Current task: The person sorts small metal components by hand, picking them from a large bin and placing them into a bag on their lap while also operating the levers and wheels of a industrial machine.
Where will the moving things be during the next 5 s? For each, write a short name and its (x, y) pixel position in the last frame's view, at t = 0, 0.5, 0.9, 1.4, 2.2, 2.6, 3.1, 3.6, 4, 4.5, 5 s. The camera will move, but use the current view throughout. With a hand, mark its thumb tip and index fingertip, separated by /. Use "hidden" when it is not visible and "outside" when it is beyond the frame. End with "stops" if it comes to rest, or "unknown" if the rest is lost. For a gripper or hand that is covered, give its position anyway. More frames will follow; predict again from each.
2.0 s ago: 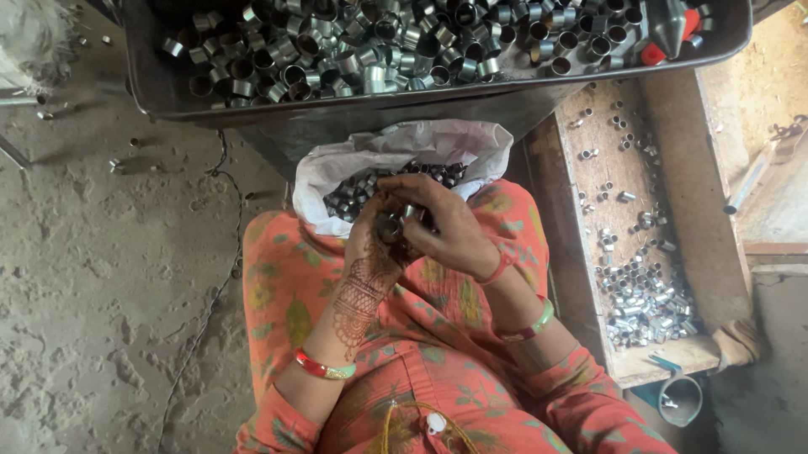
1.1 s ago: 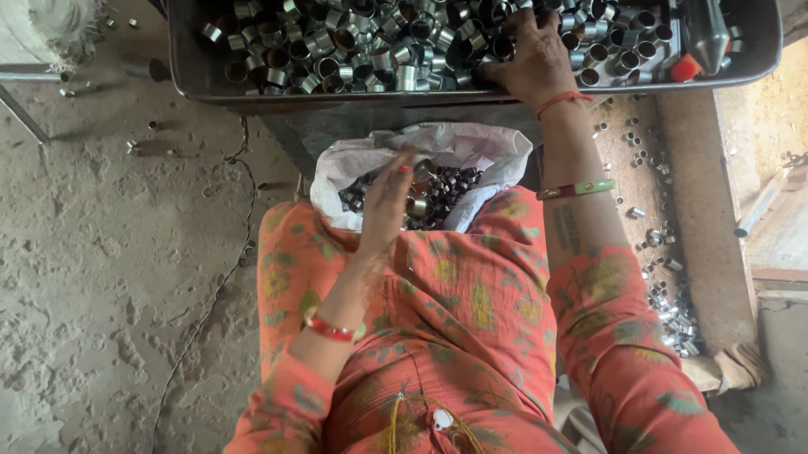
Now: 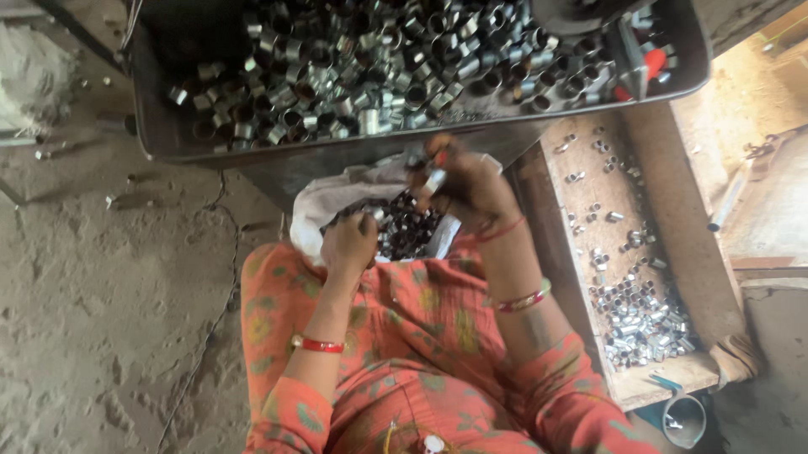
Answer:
handful of metal rings: (429, 173) (389, 220) (385, 231) (376, 240) (370, 216) (384, 228) hidden hidden hidden hidden hidden
handful of metal rings: hidden hidden hidden hidden hidden hidden (411, 86) (438, 92) (373, 199) (374, 223) (374, 227)
left hand: (369, 217)/(368, 228) (367, 222)/(359, 213) (356, 215)/(372, 215) (362, 217)/(374, 215) (363, 226)/(369, 202) (367, 222)/(373, 205) (377, 234)/(380, 233) (349, 214)/(366, 211) (336, 189)/(380, 180) (353, 209)/(376, 199) (354, 205)/(374, 191)
right hand: (445, 155)/(433, 152) (408, 209)/(401, 200) (388, 228)/(386, 218) (382, 222)/(370, 194) (357, 133)/(395, 54) (385, 124)/(404, 84) (392, 122)/(403, 75) (432, 56)/(434, 49) (390, 194)/(389, 188) (381, 218)/(377, 202) (392, 189)/(383, 188)

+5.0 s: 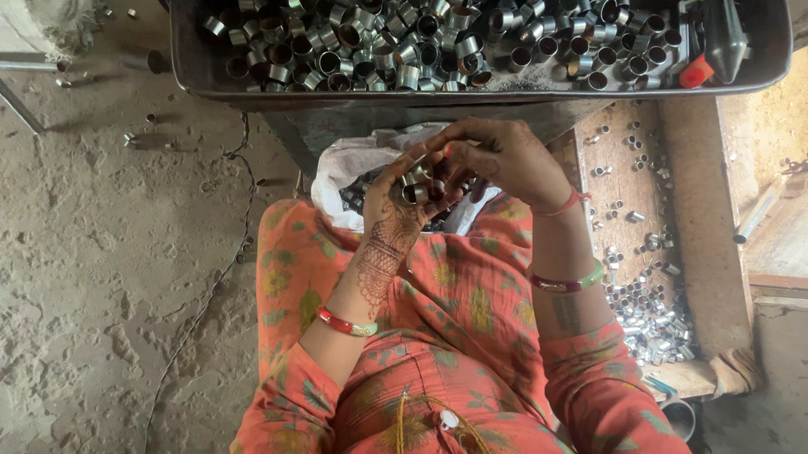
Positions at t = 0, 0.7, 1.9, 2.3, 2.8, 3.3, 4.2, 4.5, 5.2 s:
handful of metal rings: hidden hidden (426, 185) (490, 160) (422, 194) (427, 193) hidden hidden hidden
handful of metal rings: hidden hidden hidden hidden hidden hidden (432, 173) (426, 182) (414, 166)
left hand: (400, 162)/(422, 149) (387, 175)/(401, 178) (393, 167)/(424, 160) (435, 163)/(438, 157) (392, 165)/(419, 175) (422, 173)/(436, 175) (411, 158)/(431, 159) (408, 157)/(429, 159) (421, 172)/(417, 178)
right hand: (450, 147)/(439, 146) (443, 74)/(461, 17) (458, 169)/(456, 142) (504, 159)/(494, 147) (443, 183)/(439, 156) (500, 66)/outside (451, 181)/(440, 156) (458, 160)/(455, 138) (515, 65)/(565, 9)

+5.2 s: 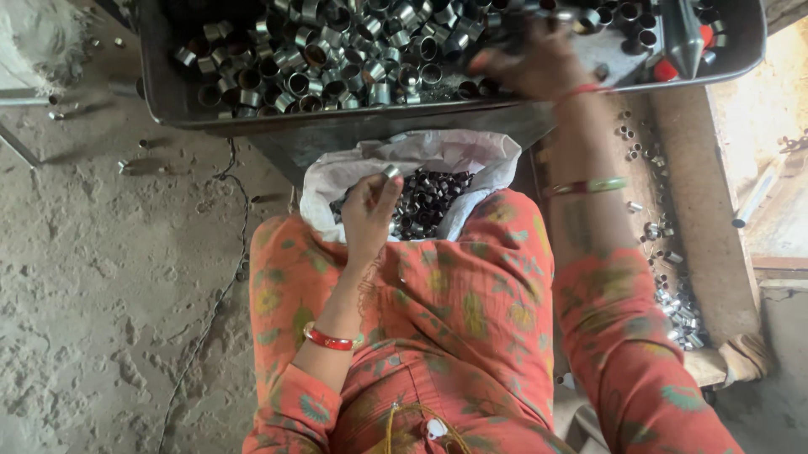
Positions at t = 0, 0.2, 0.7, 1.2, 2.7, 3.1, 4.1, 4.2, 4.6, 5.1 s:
handful of metal rings: hidden hidden (508, 47) (393, 185) hidden hidden hidden hidden hidden hidden
handful of metal rings: hidden hidden hidden hidden (466, 49) (463, 87) (415, 215) (404, 215) (404, 208) (401, 209)
left hand: (396, 179)/(393, 185) (394, 178)/(394, 186) (365, 166)/(399, 173) (368, 173)/(380, 178) (416, 203)/(418, 198) (378, 173)/(413, 170) (402, 198)/(419, 192) (388, 189)/(411, 184) (365, 181)/(408, 167) (369, 183)/(403, 166)
right hand: (484, 63)/(531, 3) (459, 94)/(484, 52) (495, 62)/(495, 28) (405, 201)/(388, 161) (452, 62)/(471, 15) (458, 105)/(449, 68) (422, 171)/(418, 163) (439, 124)/(442, 116) (439, 67)/(455, 24) (534, 34)/(522, 18)

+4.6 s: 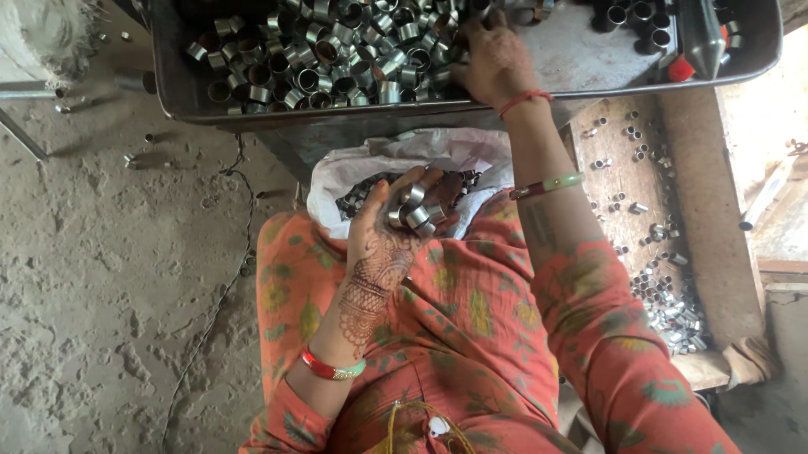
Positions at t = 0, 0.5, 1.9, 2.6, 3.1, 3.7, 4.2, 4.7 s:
handful of metal rings: hidden (535, 41) (402, 238) (399, 222) hidden hidden hidden hidden
handful of metal rings: hidden hidden hidden (494, 64) (438, 184) (389, 199) (400, 205) (391, 207)
left hand: (377, 181)/(420, 169) (382, 183)/(416, 167) (404, 202)/(416, 190) (374, 192)/(405, 174) (408, 177)/(410, 161) (395, 186)/(396, 179) (387, 202)/(392, 183) (375, 180)/(406, 175)
right hand: (451, 68)/(469, 25) (551, 37)/(539, 21) (465, 148)/(460, 142) (503, 70)/(500, 39) (452, 180)/(439, 160) (417, 124)/(418, 98) (369, 93)/(396, 34) (456, 31)/(455, 6)

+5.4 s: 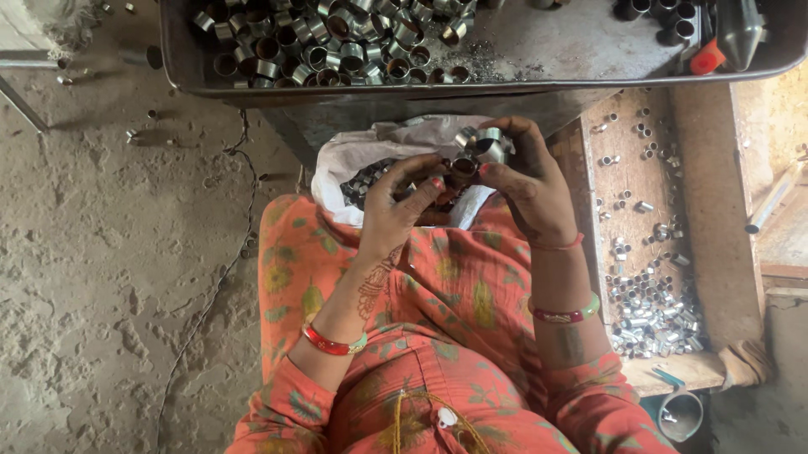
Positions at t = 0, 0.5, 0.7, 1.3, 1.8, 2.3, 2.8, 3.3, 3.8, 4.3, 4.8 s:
handful of metal rings: (475, 154) (456, 182) (456, 184) (492, 170) (430, 212) (428, 216) hidden hidden hidden hidden hidden
handful of metal rings: hidden hidden hidden hidden hidden hidden hidden hidden (443, 74) (420, 206) (419, 198)
left hand: (436, 185)/(435, 159) (444, 195)/(438, 166) (448, 198)/(442, 161) (418, 177)/(435, 169) (414, 181)/(432, 182) (413, 184)/(441, 187) (389, 170)/(394, 162) (340, 183)/(373, 188) (346, 158)/(393, 156) (393, 175)/(420, 171) (397, 181)/(420, 167)
right hand: (485, 172)/(493, 129) (465, 207)/(462, 166) (474, 213)/(464, 171) (515, 181)/(496, 150) (434, 223)/(430, 182) (452, 197)/(444, 183) (380, 81)/outside (385, 51)/(411, 2) (471, 110)/(466, 80) (429, 213)/(414, 189) (478, 182)/(464, 177)

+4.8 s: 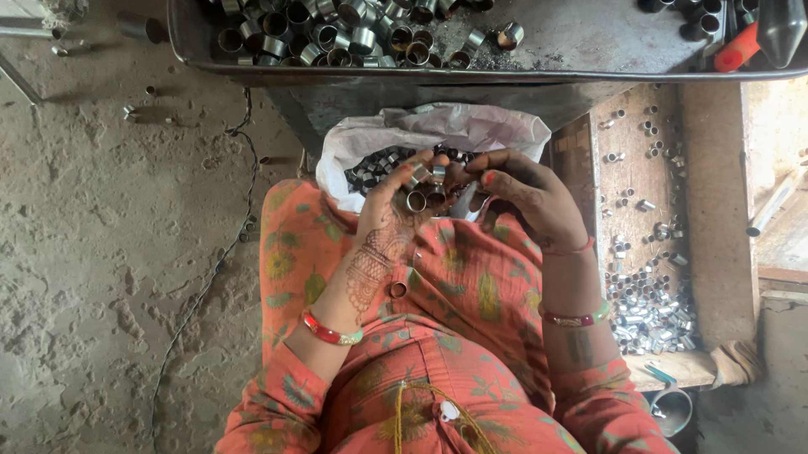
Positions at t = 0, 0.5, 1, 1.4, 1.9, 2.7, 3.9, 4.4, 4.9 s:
handful of metal rings: (428, 187) (407, 156) (396, 156) hidden hidden hidden hidden hidden hidden
handful of metal rings: hidden hidden hidden hidden hidden outside (452, 167) (440, 184) (470, 170)
left hand: (407, 169)/(429, 155) (388, 145)/(403, 134) (385, 164)/(396, 140) (395, 153)/(410, 157) (411, 168)/(431, 163) (395, 161)/(416, 158) (427, 176)/(435, 164) (409, 171)/(436, 169) (432, 171)/(424, 150)
right hand: (491, 173)/(476, 167) (400, 288)/(390, 284) (391, 285)/(381, 267) (441, 198)/(449, 174) (431, 162)/(429, 136) outside (474, 159)/(465, 146) (448, 200)/(435, 163) (499, 149)/(478, 147)

